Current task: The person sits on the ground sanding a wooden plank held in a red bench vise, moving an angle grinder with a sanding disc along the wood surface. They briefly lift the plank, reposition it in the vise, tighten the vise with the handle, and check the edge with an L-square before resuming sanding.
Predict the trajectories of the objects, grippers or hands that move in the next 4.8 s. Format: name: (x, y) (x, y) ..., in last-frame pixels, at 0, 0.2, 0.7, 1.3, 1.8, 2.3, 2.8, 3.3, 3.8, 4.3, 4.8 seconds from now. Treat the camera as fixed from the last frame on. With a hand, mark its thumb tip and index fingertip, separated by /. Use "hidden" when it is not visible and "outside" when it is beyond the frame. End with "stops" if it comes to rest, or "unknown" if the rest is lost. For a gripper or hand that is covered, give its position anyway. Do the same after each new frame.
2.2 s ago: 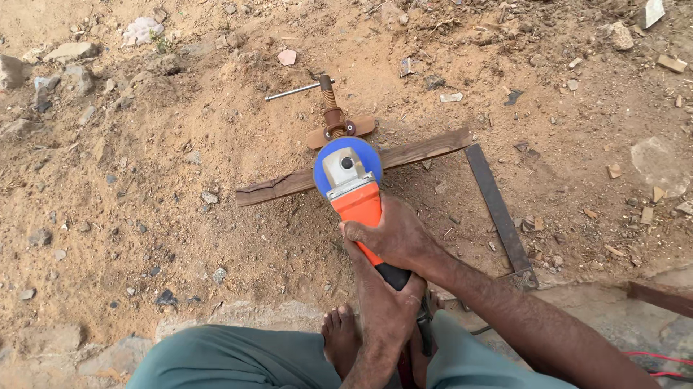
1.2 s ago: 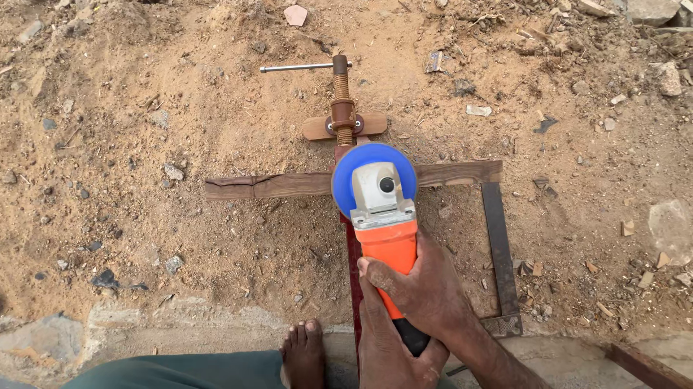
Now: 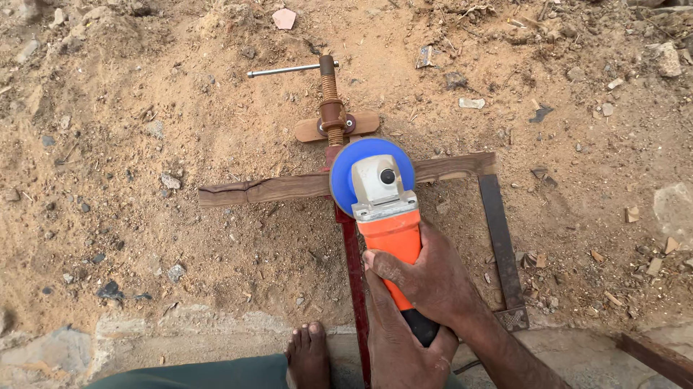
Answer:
orange angle grinder: (391, 237) (393, 239) (420, 234) (352, 250) (410, 245) (360, 262) (416, 252) (357, 249) (407, 244) (459, 232) (373, 246)
left hand: (320, 329)/(313, 319) (314, 332)/(307, 324) (307, 323)/(302, 315) (306, 326)/(302, 317) (342, 325)/(343, 316) (305, 335)/(299, 326) (307, 335)/(293, 323) (332, 336)/(297, 315) (475, 341)/(387, 269) (529, 345)/(444, 262) (446, 338)/(356, 275)
right hand: (372, 258)/(386, 237) (371, 257)/(384, 241) (400, 241)/(423, 224) (342, 268)/(357, 239) (385, 259)/(408, 242) (341, 289)/(356, 255) (390, 271)/(417, 248) (338, 275)/(357, 247) (377, 261)/(405, 243) (430, 252)/(468, 233) (350, 275)/(365, 246)

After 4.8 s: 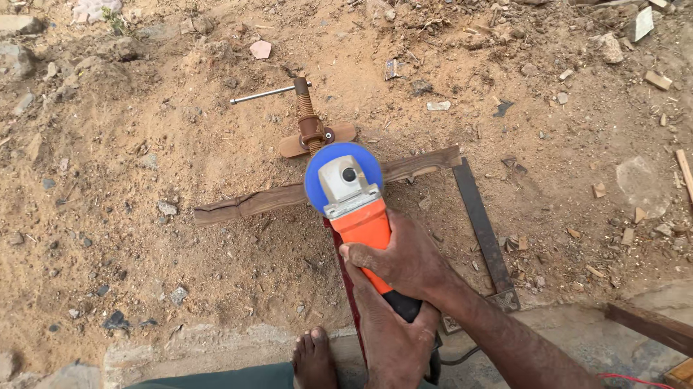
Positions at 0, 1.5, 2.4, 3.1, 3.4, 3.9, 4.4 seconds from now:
orange angle grinder: (364, 229) (408, 221) (543, 189) (443, 225) (479, 217) (464, 213) (426, 227)
left hand: (438, 303)/(352, 259) (342, 329)/(334, 317) (342, 321)/(336, 313) (339, 330)/(330, 318) (331, 325)/(325, 317) (526, 302)/(433, 242) (493, 301)/(403, 246)
right hand: (345, 253)/(356, 230) (389, 242)/(396, 226) (500, 211)/(532, 192) (422, 240)/(432, 225) (453, 231)/(475, 215) (436, 230)/(458, 208) (401, 242)/(428, 221)

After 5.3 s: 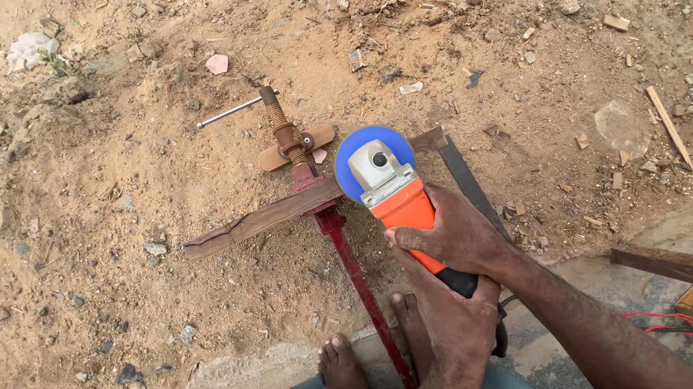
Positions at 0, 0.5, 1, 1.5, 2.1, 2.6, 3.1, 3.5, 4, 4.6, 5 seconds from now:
orange angle grinder: (406, 211) (438, 193) (471, 178) (382, 225) (442, 200) (392, 227) (439, 213) (405, 220) (438, 202) (492, 175) (401, 207)
left hand: (495, 271)/(394, 241) (522, 267)/(426, 225) (563, 260)/(469, 205) (462, 290)/(371, 262) (352, 328)/(341, 320) (351, 327)/(342, 318) (489, 283)/(419, 249) (487, 283)/(392, 247) (521, 269)/(429, 232) (581, 265)/(482, 207) (358, 324)/(341, 313)
right hand: (391, 237)/(403, 209) (419, 218)/(443, 190) (455, 206)/(490, 173) (371, 251)/(376, 227) (425, 225)/(433, 202) (382, 256)/(387, 233) (423, 237)/(428, 218) (390, 247)/(396, 221) (423, 226)/(444, 203) (474, 204)/(503, 180) (387, 245)/(392, 217)

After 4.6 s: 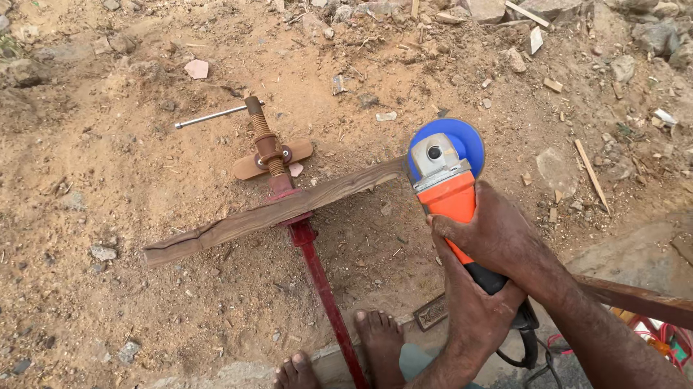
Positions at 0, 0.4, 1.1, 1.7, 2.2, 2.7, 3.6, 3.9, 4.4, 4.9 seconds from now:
orange angle grinder: (450, 202) (367, 227) (472, 197) (469, 195) (469, 201) (415, 207) (450, 211) (475, 203) (358, 241) (450, 208)
left hand: (521, 283)/(441, 230) (316, 345)/(299, 333) (321, 343)/(313, 333) (325, 343)/(318, 333) (319, 339)/(312, 334) (318, 348)/(311, 339) (318, 346)/(311, 336) (319, 340)/(313, 334) (321, 351)/(311, 339) (320, 339)/(311, 331)
right hand: (435, 226)/(459, 207) (356, 259)/(361, 234) (448, 218)/(460, 201) (440, 222)/(458, 197) (444, 224)/(459, 206) (394, 238)/(399, 221) (435, 232)/(445, 216) (455, 224)/(469, 206) (360, 271)/(359, 246) (440, 231)/(457, 212)

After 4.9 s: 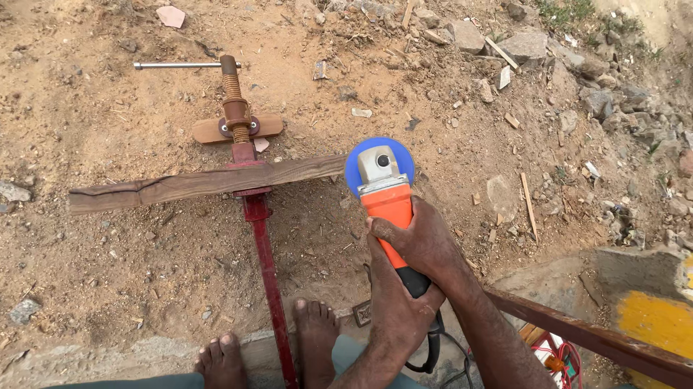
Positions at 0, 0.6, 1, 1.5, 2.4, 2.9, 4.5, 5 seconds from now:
orange angle grinder: (389, 209) (368, 210) (410, 213) (518, 296) (487, 268) (476, 258) hidden hidden
steel vise handle: (185, 65) (185, 65) (185, 65) (185, 65) (185, 65) (185, 65) (185, 65) (208, 58)
left hand: (237, 322)/(230, 313) (447, 284)/(362, 221) (470, 303)/(406, 229) (474, 388)/(451, 312) unknown
right hand: (372, 225)/(392, 212) (367, 226)/(393, 203) (403, 225)/(433, 213) (508, 282)/(495, 256) unknown

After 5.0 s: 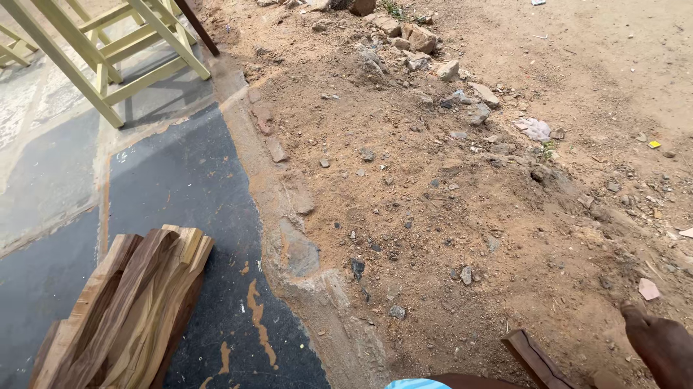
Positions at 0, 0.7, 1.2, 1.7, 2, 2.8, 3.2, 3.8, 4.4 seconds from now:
cracked wooden plank: (541, 364) outside outside outside outside outside outside outside outside
steel vise handle: outside outside outside outside (692, 370) outside stops
right hand: (609, 302)/(633, 332) outside (683, 388)/outside (642, 341)/(666, 360) (667, 332)/(667, 337) outside outside outside outside

